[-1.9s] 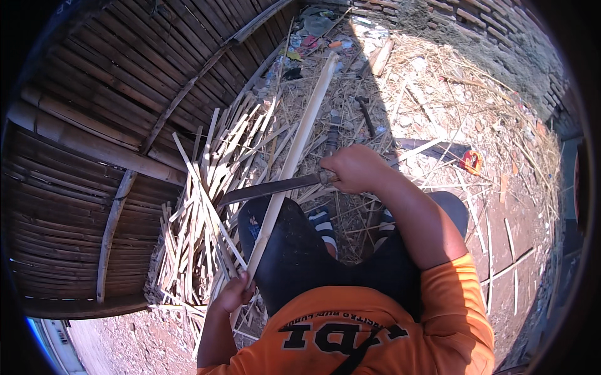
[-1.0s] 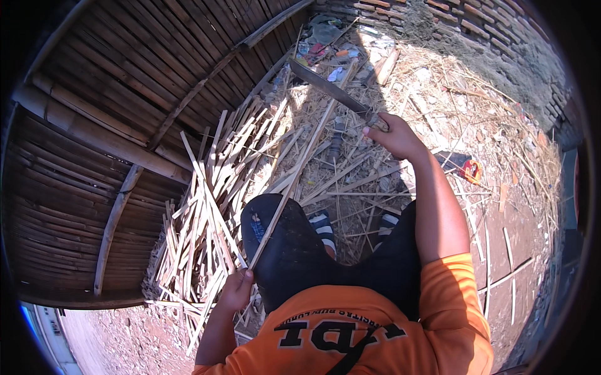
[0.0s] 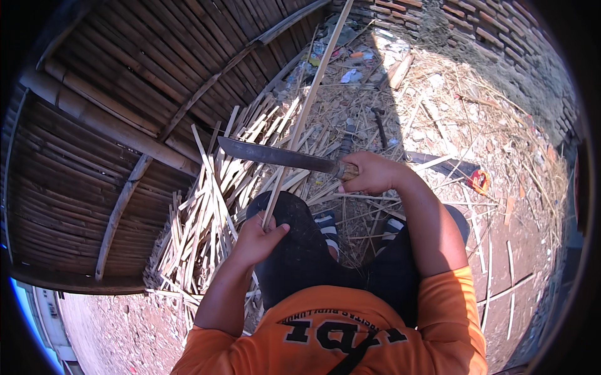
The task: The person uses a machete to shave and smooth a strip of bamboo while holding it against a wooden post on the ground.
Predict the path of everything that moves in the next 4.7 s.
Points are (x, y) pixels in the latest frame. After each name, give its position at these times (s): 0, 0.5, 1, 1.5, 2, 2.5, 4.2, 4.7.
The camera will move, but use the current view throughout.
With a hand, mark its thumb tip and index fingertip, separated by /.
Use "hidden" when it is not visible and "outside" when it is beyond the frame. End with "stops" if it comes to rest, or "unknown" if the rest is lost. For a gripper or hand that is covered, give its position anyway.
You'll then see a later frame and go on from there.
machete with wooden handle: (296, 160) (292, 160) (295, 163) (294, 177) (291, 181) (299, 172) (410, 145) (394, 143)
pale shaved bamboo strip: (303, 117) (294, 147) (289, 169) (298, 181) (300, 185) (302, 177) (211, 193) (211, 193)
brown bamboo strip: hidden hidden hidden hidden hidden hidden (270, 184) (247, 170)
left hand: (286, 228)/(270, 232) (283, 245)/(272, 245) (244, 249)/(256, 276) (261, 285)/(251, 286) (258, 283)/(254, 288) (260, 277)/(258, 286) (274, 203)/(266, 196) (241, 181)/(236, 179)
right hand: (344, 183)/(342, 167) (345, 176)/(345, 157) (339, 180)/(344, 163) (338, 188)/(340, 175) (338, 193)/(332, 179) (351, 179)/(348, 167) (434, 178)/(439, 171) (419, 171)/(426, 163)

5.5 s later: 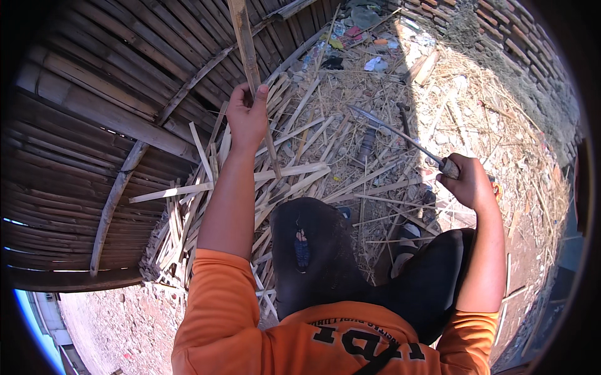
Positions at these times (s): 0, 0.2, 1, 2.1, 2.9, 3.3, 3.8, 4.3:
machete with wooden handle: (411, 141) (424, 114) (522, 48) (492, 6) outside outside outside (98, 33)
brown bamboo strip: (254, 80) (291, 68) (377, 62) (415, 56) (403, 82) (350, 57) (342, 57) (310, 73)
left hand: (265, 86)/(260, 89) (304, 83)/(297, 83) (375, 123)/(364, 117) (416, 83)/(418, 97) (352, 72)/(364, 92) (215, 101)/(261, 115) (153, 87)/(201, 104) (67, 119)/(111, 113)
right hand: (441, 178)/(448, 170) (444, 165)/(453, 157) (517, 146)/(504, 132) (514, 108)/(520, 51) (415, 110)/(458, 59) (345, 72)/(351, 62) (334, 64)/(343, 54) (424, 128)/(429, 129)

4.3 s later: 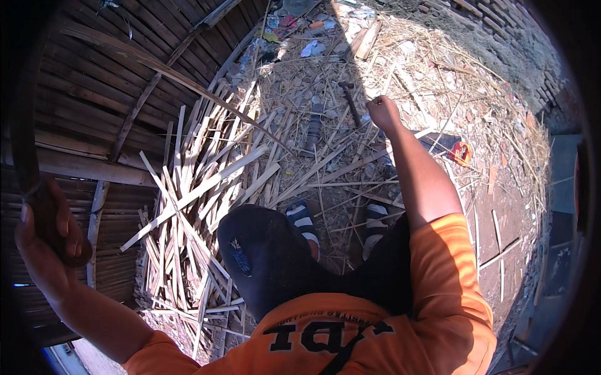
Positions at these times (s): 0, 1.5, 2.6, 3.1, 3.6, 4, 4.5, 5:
machete with wooden handle: (24, 131) (38, 133) (45, 92) (40, 101) (33, 128) (45, 114) (53, 106) (49, 119)
brown bamboo strip: (202, 91) (126, 86) (119, 102) (142, 176) (156, 222) (168, 215) (174, 211) (169, 211)
black-handled hammer: (352, 105) (342, 99) (350, 39) hidden hidden hidden hidden hidden
left hand: (26, 204)/(52, 186) (31, 209)/(63, 204) (42, 182)/(68, 188) (51, 164)/(86, 182) (54, 180)/(91, 199) (65, 176)/(102, 188) (69, 174)/(109, 192) (65, 177)/(103, 200)
right hand: (365, 103)/(372, 103) (350, 120)/(352, 113) (361, 58)/(363, 69) unknown

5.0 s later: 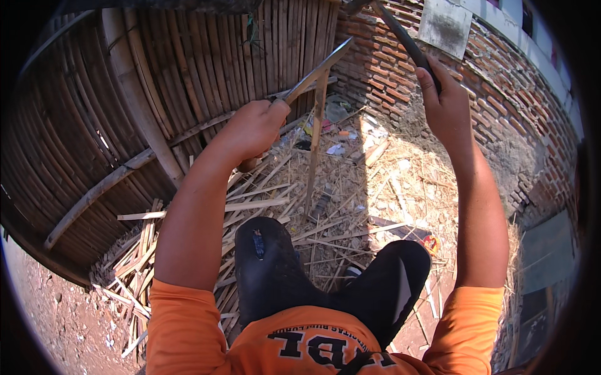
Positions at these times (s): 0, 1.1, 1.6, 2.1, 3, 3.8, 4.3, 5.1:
machete with wooden handle: (302, 87) (301, 102) (300, 112) (300, 121) (302, 132) (300, 149) (303, 153) (320, 147)
brown bamboo strip: (315, 145) (316, 148) (317, 148) (318, 149) (321, 150) (317, 148) (321, 148) (316, 121)
black-handled hammer: (404, 39) (417, 44) (393, 60) (376, 98) (384, 97) (383, 106) (371, 118) (351, 183)
left hand: (282, 105)/(277, 128) (283, 122)/(277, 141) (280, 131)/(278, 149) (280, 141)/(275, 159) (282, 152)/(277, 167) (282, 168)/(274, 181) (289, 175)/(279, 184) (322, 177)/(323, 179)
right hand: (415, 72)/(419, 60) (420, 75)/(422, 64) (401, 96)/(405, 82) (394, 121)/(395, 106) (398, 122)/(402, 103) (392, 130)/(394, 116) (382, 141)/(384, 130) (344, 186)/(336, 183)

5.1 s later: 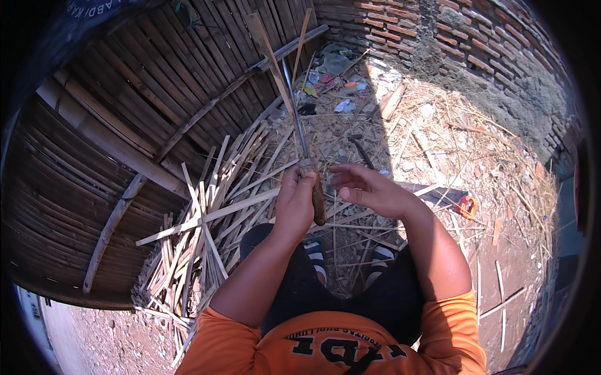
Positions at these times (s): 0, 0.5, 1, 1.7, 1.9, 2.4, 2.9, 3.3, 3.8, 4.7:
machete with wooden handle: (300, 131) (344, 131) (354, 119) (349, 111) (347, 122) (342, 113) (315, 126) (324, 122) (289, 159) (272, 160)
brown bamboo strip: (285, 98) (313, 110) (323, 118) (322, 108) (320, 109) (308, 112) (301, 113) (300, 114) (280, 137) (263, 147)
left hand: (310, 175)/(315, 172) (269, 50)/(244, 43) outside (302, 44)/(292, 33) (301, 45)/(290, 36) (280, 54)/(270, 47) (270, 60)/(259, 54) (257, 67)/(251, 60) (168, 118)/(212, 126) (172, 155)/(187, 157)
right hand: (341, 183)/(335, 172) (359, 178)/(367, 162) (379, 173)/(384, 153) (374, 164)/(381, 147) (366, 168)/(376, 154) (358, 165)/(368, 152) (338, 175)/(348, 161) (340, 173)/(350, 160) (320, 199)/(326, 184) (311, 198)/(314, 181)

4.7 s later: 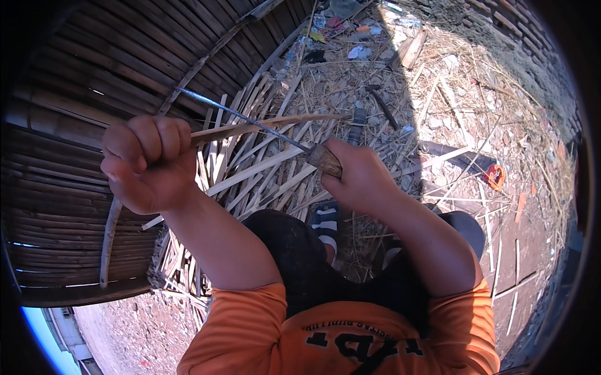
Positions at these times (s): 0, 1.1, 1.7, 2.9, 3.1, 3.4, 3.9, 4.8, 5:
machete with wooden handle: (270, 131) (278, 131) (305, 110) (300, 97) (281, 127) (291, 95) (286, 109) (281, 116) (318, 119)
brown bamboo strip: (246, 128) (258, 125) (252, 125) (255, 121) (258, 117) (253, 120) (256, 120) stops
left hand: (103, 186)/(136, 168) (106, 174)/(143, 165) (94, 160)/(139, 160) (101, 119)/(155, 132) (105, 118)/(156, 137) (108, 121)/(155, 143) (113, 122)/(157, 148) (114, 134)/(155, 157) (115, 126)/(155, 152)
right hand: (327, 180)/(330, 155) (327, 181)/(329, 160) (343, 166)/(346, 149) (343, 169)/(346, 151) (332, 179)/(334, 159) (337, 175)/(341, 149) (335, 171)/(340, 149) (339, 177)/(344, 154) (350, 166)/(354, 152)

